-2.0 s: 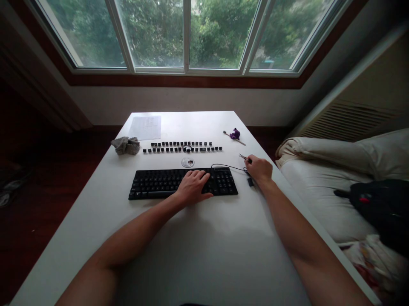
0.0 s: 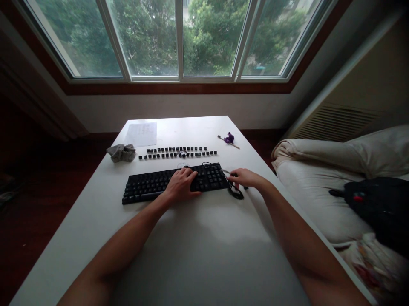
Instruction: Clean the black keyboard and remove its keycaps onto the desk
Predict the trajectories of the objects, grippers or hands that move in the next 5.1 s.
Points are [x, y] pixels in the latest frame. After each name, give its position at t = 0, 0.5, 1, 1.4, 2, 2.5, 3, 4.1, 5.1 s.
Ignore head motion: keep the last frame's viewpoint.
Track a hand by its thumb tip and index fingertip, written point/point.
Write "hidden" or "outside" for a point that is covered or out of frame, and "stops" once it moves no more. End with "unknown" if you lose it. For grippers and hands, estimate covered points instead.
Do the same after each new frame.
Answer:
wire keycap puller with black handle: [230, 173] [229, 176] [236, 156] [223, 154] [219, 157] [215, 159] [217, 163] [214, 161] [211, 164]
coiled black keyboard cable: [235, 191] [238, 190] [234, 176] stops
left hand: [200, 193]/[199, 173] [199, 194]/[199, 175] [199, 194]/[199, 175] [199, 192]/[200, 174] [205, 184]/[204, 172] [207, 191]/[208, 175] [208, 191]/[208, 176] [202, 177]/[204, 170] [196, 175]/[200, 172]
right hand: [226, 178]/[231, 183] [229, 185]/[233, 184] [232, 158]/[231, 165] [218, 158]/[217, 159] [219, 154]/[221, 155] [215, 157]/[216, 159] [217, 167]/[215, 165] [215, 161]/[216, 160] [213, 163]/[214, 161]

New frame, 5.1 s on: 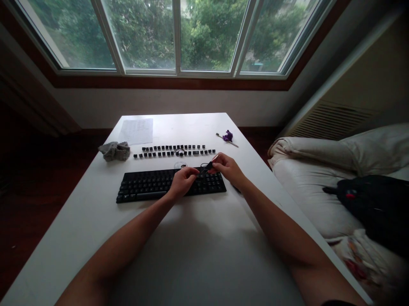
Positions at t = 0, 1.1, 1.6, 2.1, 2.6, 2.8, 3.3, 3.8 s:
wire keycap puller with black handle: [210, 165] [217, 169] [205, 169] [205, 170] [204, 172] [204, 172] [217, 157] [223, 147]
wide black keycap: [199, 173] [199, 173] [198, 172] [199, 172] [199, 173] [200, 173] [211, 158] [217, 149]
left hand: [194, 175]/[198, 173] [201, 175]/[200, 174] [199, 177]/[198, 171] [200, 175]/[198, 167] [201, 173]/[193, 169] [199, 172]/[192, 169] [205, 186]/[207, 183] [206, 192]/[209, 188]
right hand: [212, 164]/[214, 162] [216, 163]/[217, 161] [207, 168]/[202, 172] [202, 176]/[204, 175] [201, 177]/[198, 172] [201, 177]/[200, 172] [213, 161]/[211, 157] [218, 152]/[218, 149]

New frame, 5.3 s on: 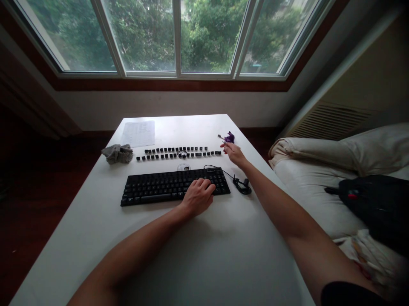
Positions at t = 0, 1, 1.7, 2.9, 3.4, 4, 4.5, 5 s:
wire keycap puller with black handle: [226, 148] [223, 160] [226, 167] [217, 171] [218, 172] [215, 170] [213, 171] [233, 150]
black keycap: hidden hidden hidden [211, 175] [206, 175] [204, 176] [207, 176] [227, 154]
left hand: [211, 195]/[214, 191] [213, 196]/[219, 187] [213, 196]/[220, 187] [205, 182]/[210, 177] [204, 178]/[205, 173] [205, 180]/[204, 175] [205, 182]/[206, 177] [209, 192]/[212, 187]
right hand: [226, 146]/[221, 147] [223, 160]/[223, 158] [228, 169]/[226, 166] [218, 170]/[215, 168] [219, 169]/[216, 169] [211, 174]/[212, 174] [208, 178]/[208, 178] [227, 153]/[229, 154]

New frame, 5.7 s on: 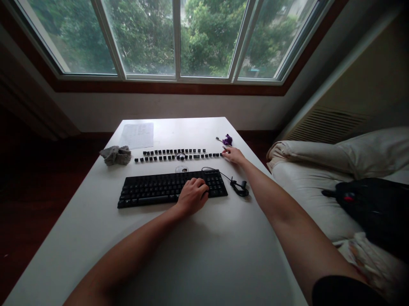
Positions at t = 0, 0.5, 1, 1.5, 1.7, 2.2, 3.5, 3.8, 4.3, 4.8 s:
wire keycap puller with black handle: [227, 150] [229, 148] [223, 161] [221, 165] [222, 168] [226, 166] [214, 173] [213, 173] [212, 173] [209, 176]
left hand: [207, 193]/[209, 192] [207, 193]/[208, 192] [208, 193]/[208, 192] [208, 192]/[208, 192] [208, 192]/[208, 192] [208, 193]/[208, 191] [204, 184]/[208, 180] [203, 183]/[206, 178] [200, 179]/[200, 174] [203, 182]/[202, 174]
right hand: [223, 154]/[224, 154] [229, 144]/[224, 146] [222, 162]/[223, 162] [220, 170]/[221, 170] [220, 174]/[220, 172] [227, 164]/[227, 165] [215, 169]/[213, 171] [215, 168]/[214, 169] [211, 172]/[211, 176] [206, 180]/[206, 180]

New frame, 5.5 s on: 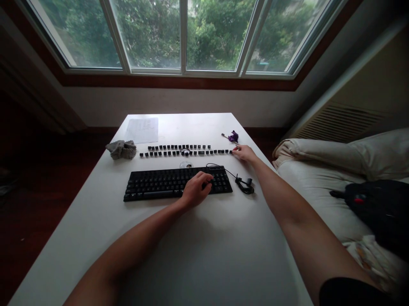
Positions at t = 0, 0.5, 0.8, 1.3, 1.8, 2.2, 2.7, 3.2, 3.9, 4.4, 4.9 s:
wire keycap puller with black handle: [238, 149] [237, 148] [237, 148] [237, 148] [236, 149] [236, 149] [242, 146] [205, 151] [136, 166] [132, 162] [132, 165]
left hand: [209, 185]/[213, 181] [210, 186]/[214, 182] [210, 186]/[214, 182] [210, 186]/[214, 183] [210, 186]/[214, 183] [210, 186]/[215, 184] [205, 182]/[209, 180] [128, 172]/[130, 170] [129, 181]/[135, 175] [132, 182]/[135, 172] [135, 184]/[135, 170]
right hand: [231, 153]/[234, 153] [231, 151]/[233, 151] [232, 150]/[232, 150] [233, 153]/[232, 150] [232, 151]/[230, 151] [231, 151]/[230, 150] [240, 146]/[237, 147] [208, 146]/[204, 148] [133, 166]/[135, 166] [131, 161]/[132, 163] [131, 162]/[133, 164]

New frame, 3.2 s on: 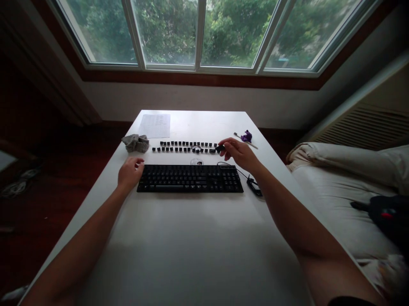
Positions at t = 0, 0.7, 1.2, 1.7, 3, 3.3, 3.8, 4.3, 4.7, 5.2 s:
wire keycap puller with black handle: [221, 149] [151, 159] [147, 155] [146, 158] [140, 165] [148, 167] [155, 167] [152, 167] [146, 166] [149, 164]
left hand: [143, 164]/[144, 163] [144, 173]/[149, 168] [146, 175]/[149, 166] [148, 177]/[149, 163] [152, 178]/[150, 173] [153, 177]/[151, 168] [153, 177]/[152, 166] [152, 177]/[152, 166] [153, 177]/[151, 170] [152, 178]/[152, 171]
right hand: [224, 144]/[219, 146] [149, 159]/[150, 160] [146, 154]/[147, 156] [146, 155]/[147, 158] [143, 169]/[142, 169] [152, 168]/[149, 168] [155, 165]/[155, 165] [156, 165]/[156, 166] [146, 167]/[145, 167] [147, 166]/[146, 165]

